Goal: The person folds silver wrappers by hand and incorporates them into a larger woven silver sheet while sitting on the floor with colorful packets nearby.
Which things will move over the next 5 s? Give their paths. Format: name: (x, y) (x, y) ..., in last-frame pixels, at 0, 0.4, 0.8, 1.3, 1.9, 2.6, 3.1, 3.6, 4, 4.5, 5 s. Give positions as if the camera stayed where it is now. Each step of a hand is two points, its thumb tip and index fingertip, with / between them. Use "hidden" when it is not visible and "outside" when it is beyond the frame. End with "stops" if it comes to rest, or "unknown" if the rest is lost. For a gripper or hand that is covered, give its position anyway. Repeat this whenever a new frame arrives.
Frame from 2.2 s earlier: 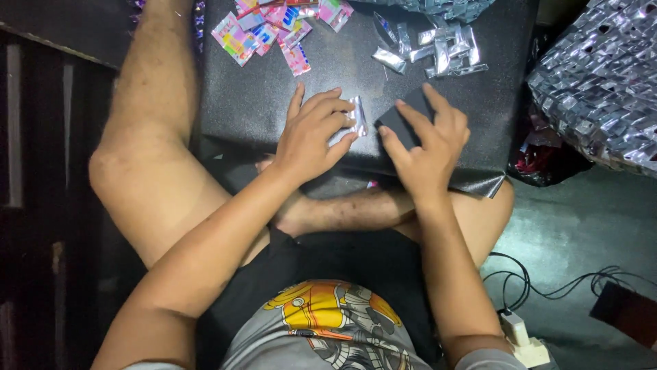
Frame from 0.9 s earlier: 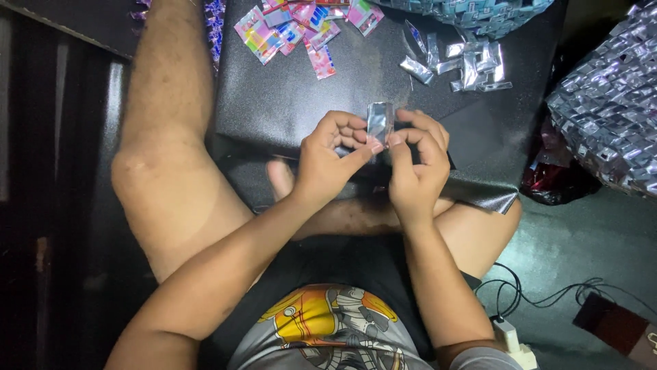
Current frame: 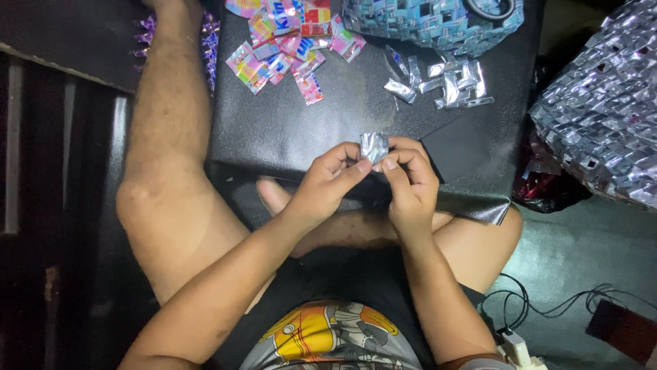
silver foil wrapper: (374, 148) (376, 153) (388, 175) (377, 178) (368, 211) (375, 201) (375, 184) (366, 177) (372, 173) stops
left hand: (370, 163)/(370, 166) (365, 162)/(367, 171) (382, 181)/(373, 191) (375, 211)/(364, 197) (351, 215)/(353, 208) (364, 228)/(358, 222) (366, 206)/(363, 198) (367, 186)/(354, 180) (377, 200)/(362, 190) (377, 194)/(363, 191) (380, 199)/(355, 190)
right hand: (385, 161)/(379, 171) (379, 164)/(387, 141) (393, 160)/(387, 155) (392, 171)/(388, 129) (383, 222)/(368, 187) (383, 188)/(399, 167) (397, 169)/(389, 175) (384, 167)/(383, 171) (388, 158)/(386, 166) (383, 157)/(381, 160) (380, 158)/(378, 157)

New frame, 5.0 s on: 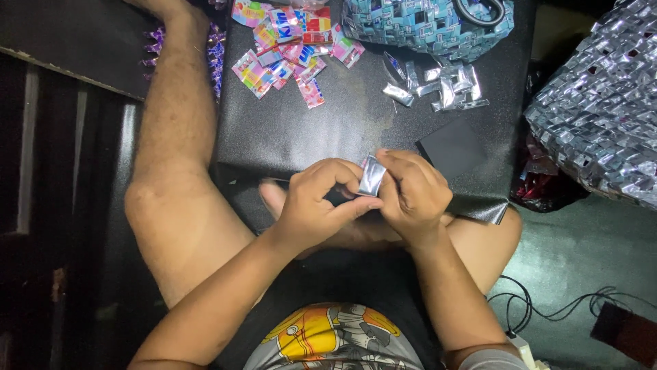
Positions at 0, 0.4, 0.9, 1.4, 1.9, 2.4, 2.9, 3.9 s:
silver foil wrapper: (372, 177) (371, 181) (371, 181) (376, 167) (367, 170) (370, 159) (370, 164) (364, 172)
left hand: (379, 200)/(356, 191) (381, 207)/(357, 204) (363, 196)/(348, 188) (371, 186)/(352, 172) (371, 185)/(349, 162) (362, 175)/(355, 163) (355, 167)/(353, 170) (354, 169)/(360, 182)
right hand: (379, 160)/(378, 159) (381, 160)/(373, 161) (382, 170)/(367, 162) (391, 158)/(379, 150) (381, 163)/(385, 152) (379, 167)/(384, 146) (376, 171)/(378, 154) (373, 168)/(377, 158)

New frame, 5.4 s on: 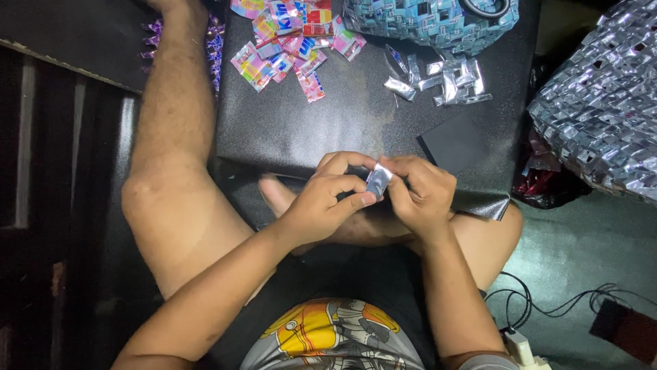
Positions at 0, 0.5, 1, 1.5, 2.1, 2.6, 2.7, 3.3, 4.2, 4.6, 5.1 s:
silver foil wrapper: (378, 181) (373, 174) (367, 158) (363, 158) (367, 153) (362, 153) (362, 153) (366, 143) stops
black square card: (453, 144) (453, 144) (453, 144) (453, 144) (453, 144) (453, 144) (453, 144) (453, 144) (435, 151) (400, 139) (398, 148)
left hand: (377, 197)/(367, 203) (377, 195)/(363, 195) (360, 177)/(360, 172) (358, 173)/(347, 160) (360, 161)/(363, 160) (356, 158)/(356, 156) (355, 161)/(352, 160) (363, 157)/(359, 154) (363, 159)/(365, 151) (363, 158)/(363, 155) (364, 158)/(362, 157)
right hand: (385, 169)/(383, 170) (384, 160)/(370, 154) (379, 162)/(379, 141) (377, 149)/(382, 137) (400, 140)/(389, 132) (362, 157)/(365, 149) (362, 157)/(365, 150) (375, 153)/(378, 136) (408, 159)/(428, 131) (368, 144)/(374, 126) (371, 159)/(374, 142)

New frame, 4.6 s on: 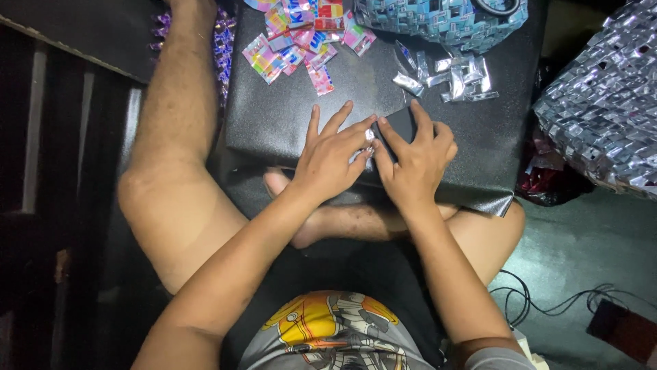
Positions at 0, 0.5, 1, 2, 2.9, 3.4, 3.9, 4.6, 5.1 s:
silver foil wrapper: (369, 142) (370, 143) (373, 144) (373, 143) (362, 155) (371, 145) (363, 134) (367, 148) (367, 152)
black square card: (404, 134) (402, 143) (404, 156) (414, 159) (432, 158) (432, 158) (432, 158) (401, 157) (390, 153)
left hand: (367, 153)/(366, 150) (368, 153)/(365, 152) (372, 150)/(376, 133) (379, 158)/(372, 131) (366, 160)/(369, 149) (357, 150)/(361, 151) (356, 151)/(355, 150) (365, 155)/(368, 147) (368, 153)/(364, 151)
right hand: (372, 139)/(378, 122) (375, 154)/(377, 137) (380, 167)/(381, 149) (391, 172)/(391, 157) (377, 155)/(375, 154) (376, 151)/(375, 152) (404, 154)/(419, 123) (385, 181)/(392, 138) (376, 177)/(374, 137)

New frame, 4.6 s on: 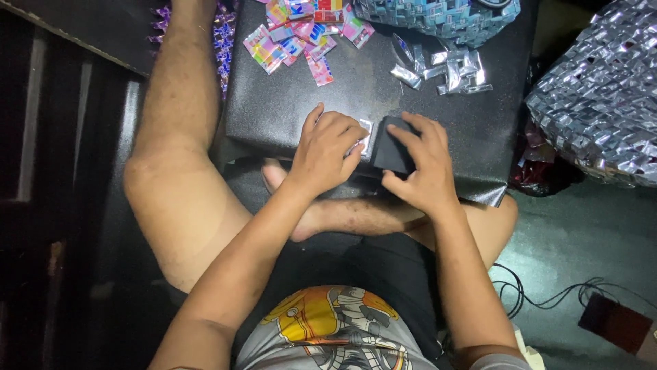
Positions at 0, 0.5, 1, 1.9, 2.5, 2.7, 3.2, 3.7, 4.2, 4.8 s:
silver foil wrapper: (364, 138) (364, 141) (363, 142) (374, 143) (367, 155) (366, 155) (363, 150) (361, 156) (360, 159) (377, 169)
black square card: (398, 145) (387, 142) (387, 146) (468, 161) stops
left hand: (363, 144)/(365, 137) (365, 141)/(362, 140) (362, 144)/(365, 121) (366, 145)/(378, 124) (364, 141)/(369, 129) (361, 141)/(370, 127) (360, 162)/(370, 137) (357, 161)/(368, 125) (355, 164)/(367, 128) (368, 176)/(390, 144)
right hand: (382, 170)/(389, 127) (373, 167)/(371, 127) (354, 173)/(368, 126) (422, 164)/(453, 135) (369, 168)/(376, 152) (377, 161)/(378, 154) (373, 159)/(376, 148) (375, 161)/(370, 156) (370, 167)/(370, 158) (384, 169)/(383, 166)

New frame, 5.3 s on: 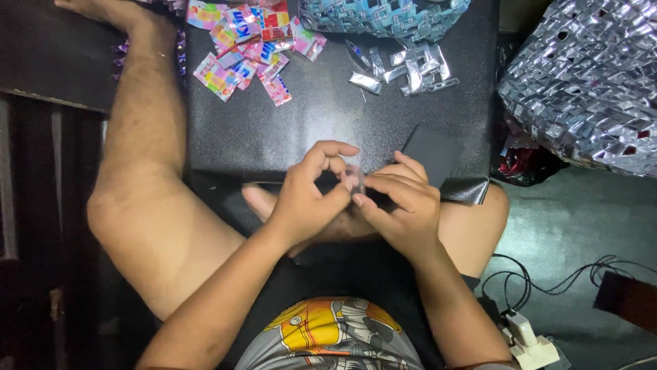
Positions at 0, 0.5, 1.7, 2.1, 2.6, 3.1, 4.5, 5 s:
silver foil wrapper: (355, 180) (358, 173) (347, 157) (345, 156) (348, 180) (341, 218) (362, 194) (350, 169)
left hand: (348, 189)/(357, 154) (344, 177)/(365, 136) (333, 165)/(339, 130) (328, 167)/(341, 129) (333, 180)/(332, 180) (320, 209)/(318, 214) (344, 191)/(343, 184) (334, 186)/(326, 178)
right hand: (352, 193)/(361, 184) (369, 179)/(366, 180) (350, 177)/(359, 174) (358, 172)/(356, 174) (363, 173)/(357, 180) (357, 233)/(364, 218) (385, 172)/(383, 176) (356, 163)/(355, 149)

